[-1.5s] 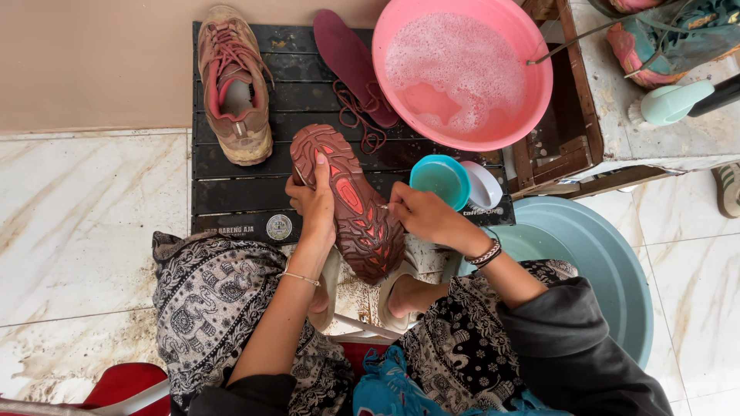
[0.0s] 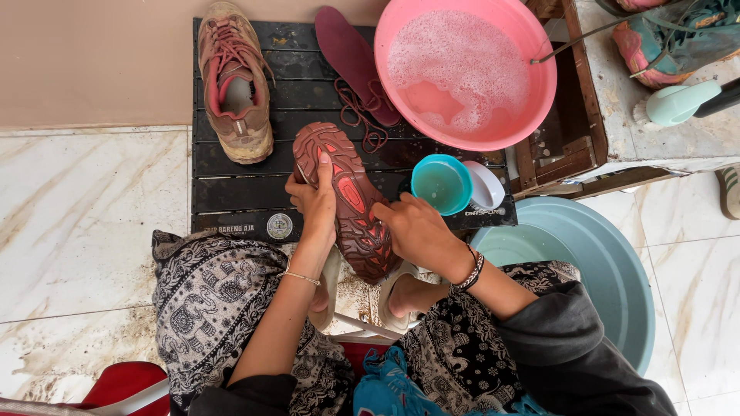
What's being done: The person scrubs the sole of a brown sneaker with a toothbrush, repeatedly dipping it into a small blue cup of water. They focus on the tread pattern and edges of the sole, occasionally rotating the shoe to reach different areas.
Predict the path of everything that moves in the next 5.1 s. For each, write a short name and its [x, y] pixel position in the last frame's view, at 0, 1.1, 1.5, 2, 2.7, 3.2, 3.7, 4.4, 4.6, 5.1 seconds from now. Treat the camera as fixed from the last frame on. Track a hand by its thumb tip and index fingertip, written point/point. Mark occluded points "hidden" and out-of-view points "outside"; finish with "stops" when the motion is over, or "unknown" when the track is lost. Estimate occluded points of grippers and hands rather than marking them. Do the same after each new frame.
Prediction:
thin metal pick: hidden hidden hidden [388, 221] [395, 222] hidden hidden [389, 238] [388, 228] hidden
right hand: [391, 222]/[372, 212] [380, 232]/[378, 229] [385, 240]/[373, 238] [400, 223]/[400, 226] [402, 227]/[397, 232] [394, 220]/[379, 223] [401, 223]/[389, 217] [396, 239]/[395, 241] [398, 228]/[396, 232] [395, 241]/[388, 229]

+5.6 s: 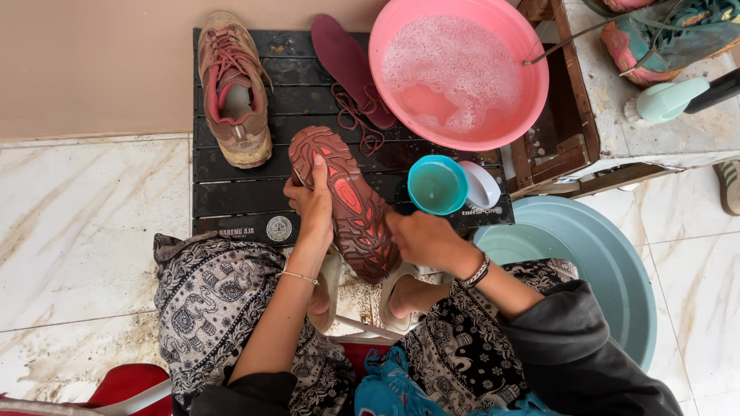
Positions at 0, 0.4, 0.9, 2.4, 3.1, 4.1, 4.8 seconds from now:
thin metal pick: hidden hidden [389, 231] hidden [389, 230] [374, 236] hidden
right hand: [394, 246]/[400, 246] [399, 227]/[393, 229] [399, 228]/[386, 225] [396, 230]/[384, 227] [394, 227]/[377, 221] [379, 235]/[381, 232] [385, 237]/[359, 218]

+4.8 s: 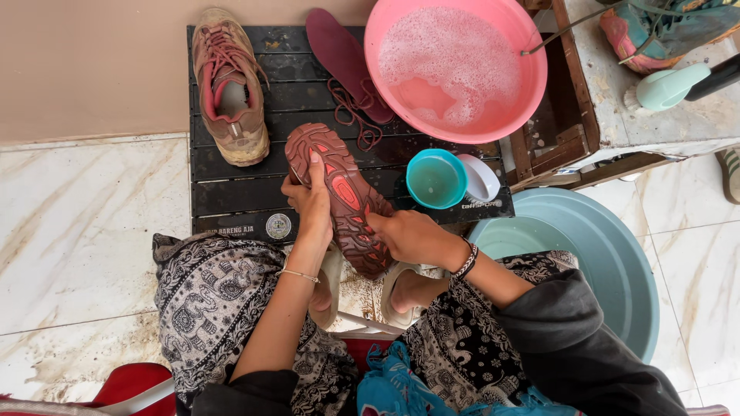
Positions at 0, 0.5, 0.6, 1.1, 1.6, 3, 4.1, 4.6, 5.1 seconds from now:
left hand: [316, 154]/[291, 177] [316, 153]/[291, 177] [316, 154]/[291, 177] [316, 154]/[291, 177] [315, 155]/[290, 179] [316, 154]/[290, 177] [357, 188]/[313, 210] [354, 183]/[317, 202] [348, 173]/[320, 182]
right hand: [384, 233]/[358, 213] [371, 230]/[355, 222] [374, 232]/[353, 221] [375, 231]/[346, 216] [387, 236]/[364, 222] [392, 258]/[379, 238] [403, 207]/[398, 207] [398, 221]/[387, 221] [374, 175]/[377, 174]

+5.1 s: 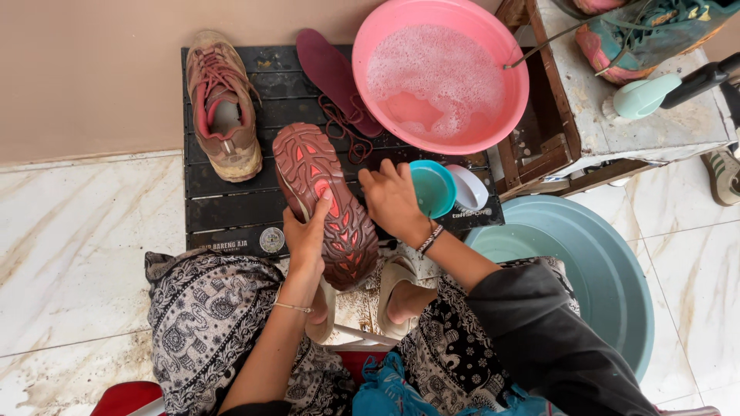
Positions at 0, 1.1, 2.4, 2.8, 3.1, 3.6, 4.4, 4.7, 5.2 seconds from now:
brown sneaker with red-patterned sole: [326, 203] [333, 204] [332, 204] [331, 200] [322, 191] stops
small blue cup: [431, 188] [424, 189] [373, 176] [370, 189] [372, 191] [385, 187] [409, 186] [408, 176] [408, 176]
white scrub brush: [468, 188] [468, 188] [468, 188] [468, 188] [468, 188] [468, 188] [468, 188] [468, 188] [452, 192]
left hand: [338, 188]/[311, 198] [343, 185]/[317, 195] [342, 194]/[312, 200] [338, 187]/[318, 193] [323, 176]/[314, 188] [328, 176]/[312, 186] [321, 175]/[305, 185] [320, 172]/[303, 187] [335, 178]/[306, 191]
right hand: [364, 188]/[367, 188] [440, 176]/[446, 170] [408, 161]/[402, 149] [406, 172]/[396, 156] [408, 172]/[398, 157] [420, 168]/[412, 154] [439, 183]/[436, 169] [454, 164]/[463, 165] [449, 174]/[460, 171]

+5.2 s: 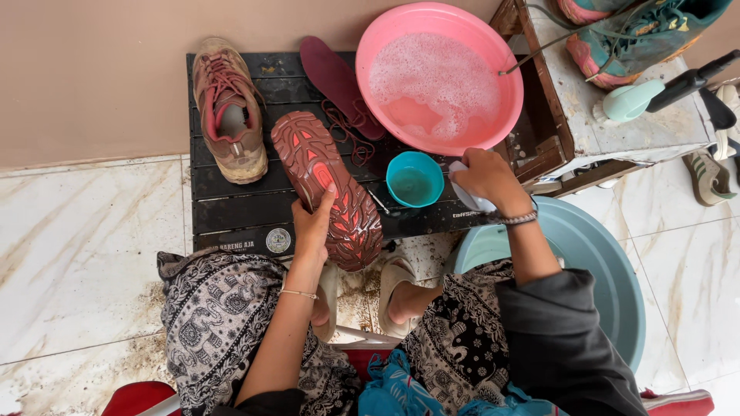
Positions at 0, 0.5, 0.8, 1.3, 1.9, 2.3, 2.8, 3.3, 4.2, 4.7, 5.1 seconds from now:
white scrub brush: [468, 187] [376, 210] [386, 202] [375, 188] [375, 190] [368, 217] [365, 195] [363, 186] [359, 170] [354, 207] [360, 181]
right hand: [453, 175]/[463, 172] [378, 226]/[371, 220] [383, 226]/[384, 218] [376, 220]/[377, 214] [374, 226]/[373, 220] [369, 246]/[364, 243] [364, 226]/[361, 221] [365, 213]/[363, 211] [371, 193]/[372, 189] [359, 229]/[358, 227] [371, 203]/[372, 203]

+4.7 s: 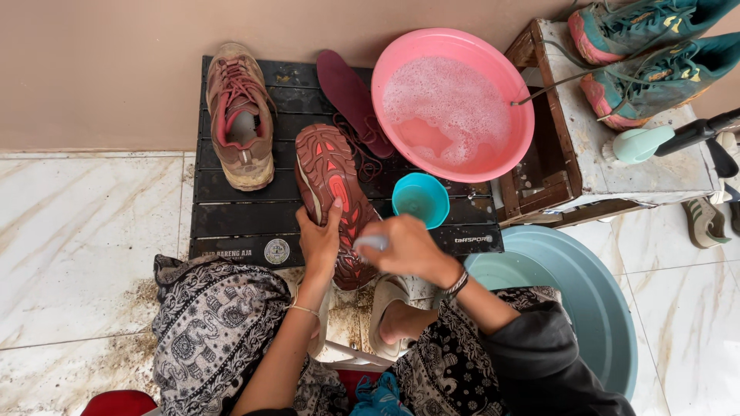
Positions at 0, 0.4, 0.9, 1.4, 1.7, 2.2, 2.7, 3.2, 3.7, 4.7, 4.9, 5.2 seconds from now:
brown sneaker with red-patterned sole: [336, 203] [338, 203] [338, 202] [339, 201] [339, 201] [339, 199] [339, 200] [340, 202] [348, 198] stops
white scrub brush: [372, 244] [384, 223] [362, 263] [356, 245] [366, 245] [350, 243] [353, 252] [364, 239] [374, 224] [388, 226] [379, 224] [383, 221]
left hand: [338, 197]/[311, 204] [347, 193]/[324, 205] [341, 194]/[324, 207] [351, 193]/[328, 207] [350, 192]/[327, 206] [346, 194]/[325, 207] [357, 190]/[333, 203] [355, 193]/[327, 204] [348, 204]/[324, 205] [350, 204]/[330, 205] stops
right hand: [363, 250]/[361, 247] [377, 224]/[377, 225] [357, 273]/[357, 269] [349, 252]/[350, 246] [359, 248]/[359, 249] [342, 251]/[341, 244] [348, 260]/[351, 257] [355, 243]/[360, 242] [363, 221]/[361, 225] [384, 239]/[377, 233] [374, 243]/[366, 243] [369, 241]/[368, 241]

